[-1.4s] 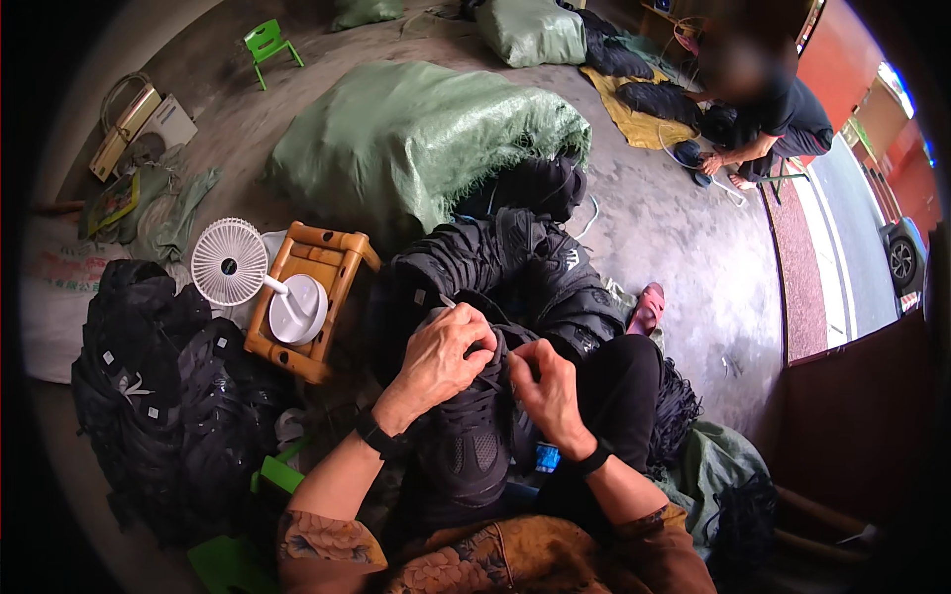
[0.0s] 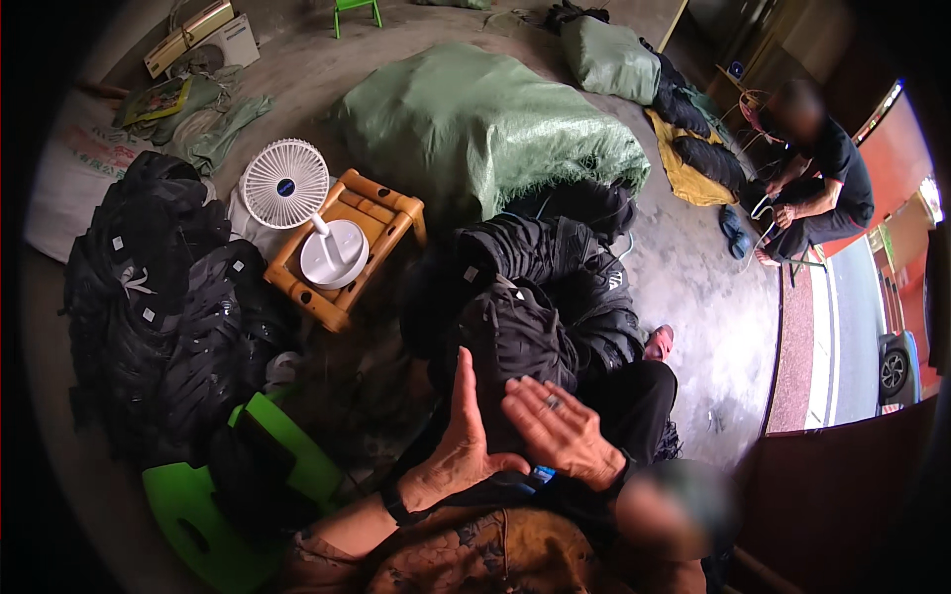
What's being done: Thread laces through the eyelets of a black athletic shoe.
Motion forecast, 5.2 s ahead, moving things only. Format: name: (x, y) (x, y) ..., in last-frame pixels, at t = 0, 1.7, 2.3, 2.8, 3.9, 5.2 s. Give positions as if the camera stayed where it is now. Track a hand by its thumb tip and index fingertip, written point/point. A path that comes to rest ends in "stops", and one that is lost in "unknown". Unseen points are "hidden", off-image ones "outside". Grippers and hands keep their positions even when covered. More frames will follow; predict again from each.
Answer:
black athletic shoe upper: (508, 349) (533, 297) (533, 286) (541, 279) (525, 274) (453, 309)
black athletic shoe upper: hidden (488, 390) (488, 390) (502, 393) (494, 378) (469, 405)
left hand: (529, 469)/(463, 359) (456, 320)/(474, 290) (456, 329)/(466, 281) (464, 329)/(470, 303) (448, 293)/(455, 307) (451, 341)/(463, 331)
right hand: (532, 426)/(514, 396) (599, 321)/(572, 350) (556, 324)/(544, 306) (517, 312)/(508, 311) (534, 323)/(523, 315) (503, 378)/(522, 346)

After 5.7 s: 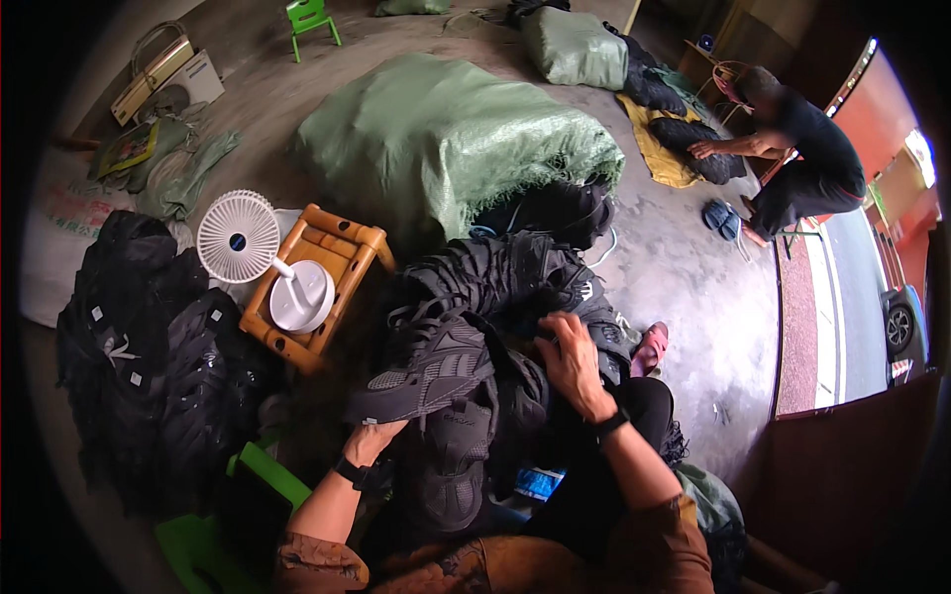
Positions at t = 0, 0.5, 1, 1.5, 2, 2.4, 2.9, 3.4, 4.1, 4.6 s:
black athletic shoe upper: (428, 371) (408, 365) (387, 359) (382, 352) (377, 310) (454, 327) (433, 341) (430, 334) stops
black athletic shoe upper: (453, 453) (438, 450) (417, 450) (413, 448) (401, 417) (478, 430) (472, 442) (454, 438) (451, 440) (452, 427)
bundle of black shoe uppers: (528, 297) (527, 301) (526, 317) (530, 322) (538, 317) (564, 335) (556, 327) stops
left hand: (413, 403)/(422, 376) (393, 391)/(400, 370) (374, 379)/(380, 360) (360, 373)/(372, 355) (352, 356)/(358, 337) (460, 358)/(464, 331) (450, 385)/(449, 367) (473, 411)/(440, 361) (410, 366)/(427, 362) (396, 382)/(407, 358)
right hand: (537, 347)/(542, 325) (574, 333)/(555, 296) (586, 327)/(600, 284) (601, 327)/(596, 297) (606, 399)/(612, 379) (634, 417)/(637, 403) (522, 391)/(509, 364) (505, 403)/(495, 386) (503, 410)/(487, 390) (525, 484)/(527, 449)

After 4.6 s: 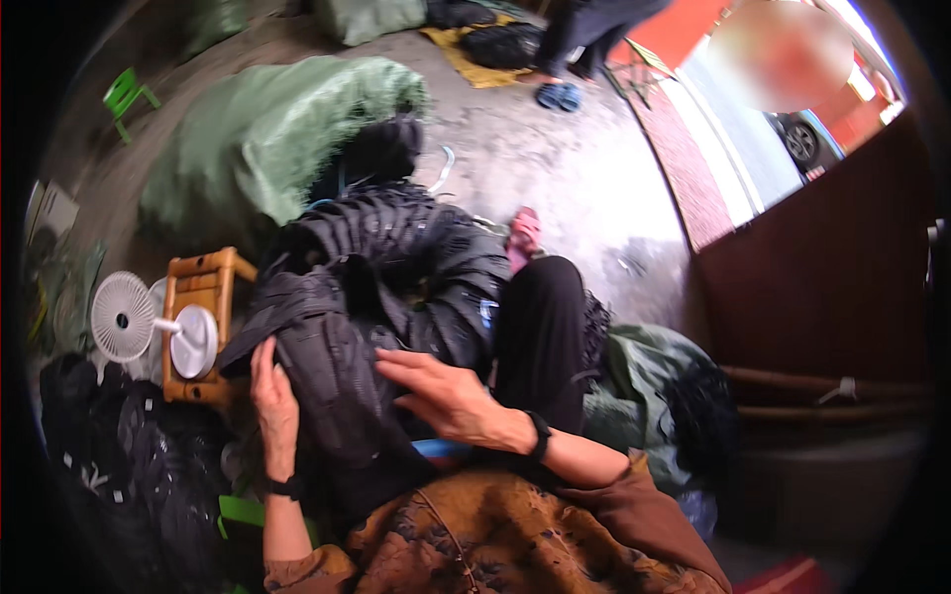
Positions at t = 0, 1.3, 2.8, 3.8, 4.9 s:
black flat shoelace: hidden hidden (642, 334) (385, 466) (403, 511)
left hand: (271, 368)/(269, 342) (415, 436)/(421, 409) (150, 462)/(150, 445) (185, 502)/(173, 478) (326, 404)/(320, 399)
right hand: (407, 406)/(381, 369) (587, 386)/(581, 394) (729, 284)/(735, 263) (614, 360)/(602, 370) (369, 396)/(370, 391)

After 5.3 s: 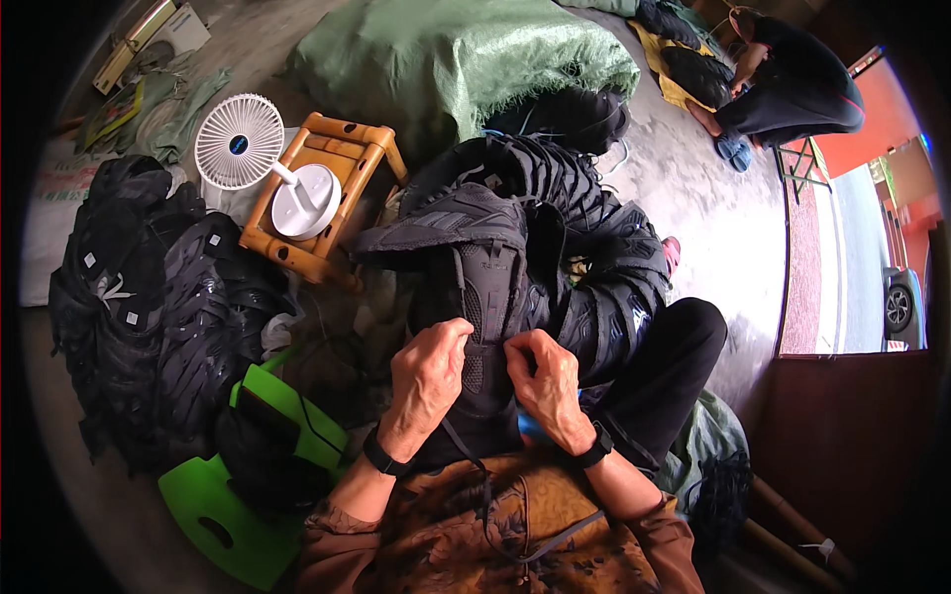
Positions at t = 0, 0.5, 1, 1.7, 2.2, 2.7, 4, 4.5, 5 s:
black athletic shoe upper: (484, 319) (482, 315) (497, 307) (466, 299) (459, 296) (460, 290) (484, 301) (484, 301) (499, 304)
black flat shoelace: (486, 475) (485, 339) (495, 330) (515, 514) (501, 506) (489, 496) (477, 323) (507, 318) (511, 340)
left hand: (458, 337)/(463, 326) (468, 342)/(472, 334) (474, 332)/(479, 328) (450, 331)/(445, 325) (409, 307)/(408, 302) (429, 309)/(431, 295) (57, 400)/(54, 385) (216, 342)/(216, 320) (488, 353)/(490, 343)
right hand: (510, 351)/(515, 345) (503, 340)/(506, 343) (501, 327)/(497, 335) (470, 323)/(474, 335) (465, 332)/(476, 329) (459, 325)/(471, 322) (854, 426)/(855, 419) (780, 354)/(772, 345) (562, 342)/(551, 332)

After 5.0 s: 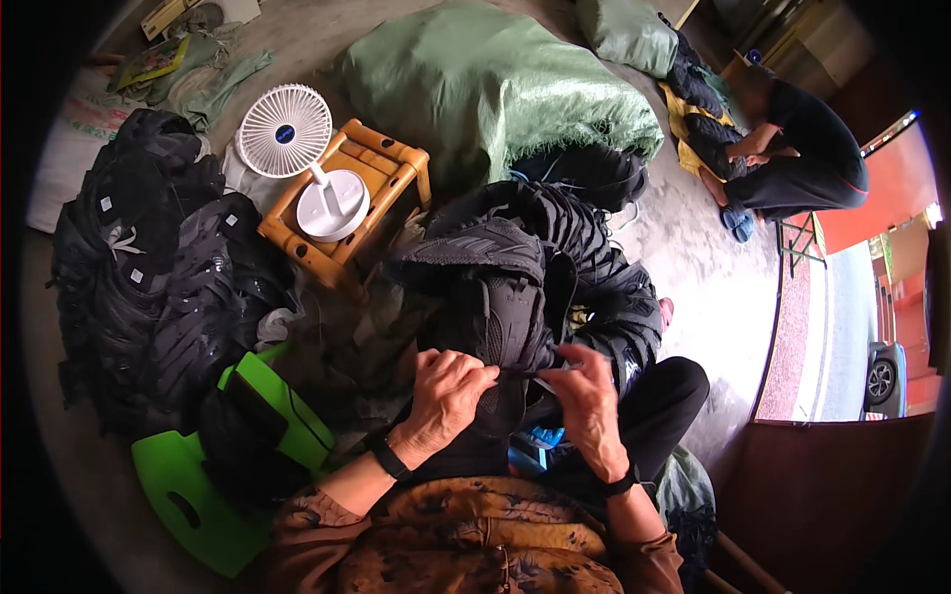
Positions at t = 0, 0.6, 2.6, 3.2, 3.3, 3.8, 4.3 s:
black flat shoelace: (516, 373) (502, 371) stops
left hand: (492, 383)/(496, 374) (477, 367)/(474, 356) (473, 367)/(468, 359) (467, 367)/(466, 361) (464, 366)/(463, 359) (461, 367)/(463, 366) (462, 374)/(463, 368)
right hand: (561, 381)/(553, 371) (532, 400)/(527, 396) (520, 380)/(524, 381) (517, 379)/(522, 377) (518, 376)/(521, 376) (514, 373)/(517, 373) (512, 381)/(515, 373)

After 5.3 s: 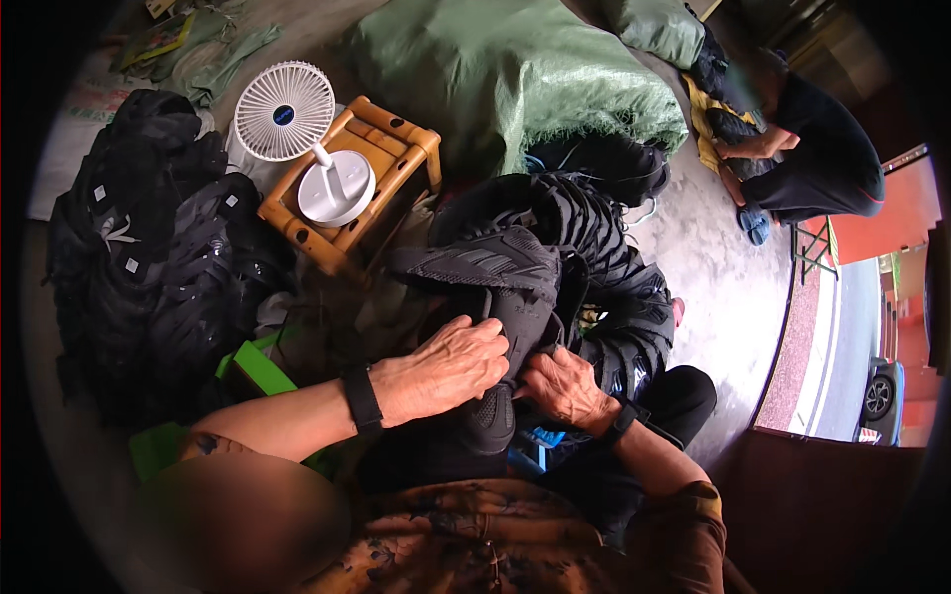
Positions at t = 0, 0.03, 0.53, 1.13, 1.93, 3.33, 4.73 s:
black athletic shoe upper: (508, 356) (508, 357) (513, 369) (527, 356) (520, 331) (504, 357) (503, 355)
black flat shoelace: (508, 385) (508, 385) (527, 384) (617, 384) hidden (564, 363) (562, 382)
left hand: (480, 391)/(476, 383) (482, 390)/(477, 383) (498, 399)/(496, 390) (500, 388)/(493, 385) (504, 353)/(502, 351) (487, 417)/(507, 359) (503, 372)/(500, 348)
right hand: (514, 398)/(527, 380) (516, 397)/(528, 381) (532, 391)/(533, 389) (819, 381)/(820, 373) (503, 414)/(493, 410) (805, 351)/(796, 346) (688, 448)/(657, 446)

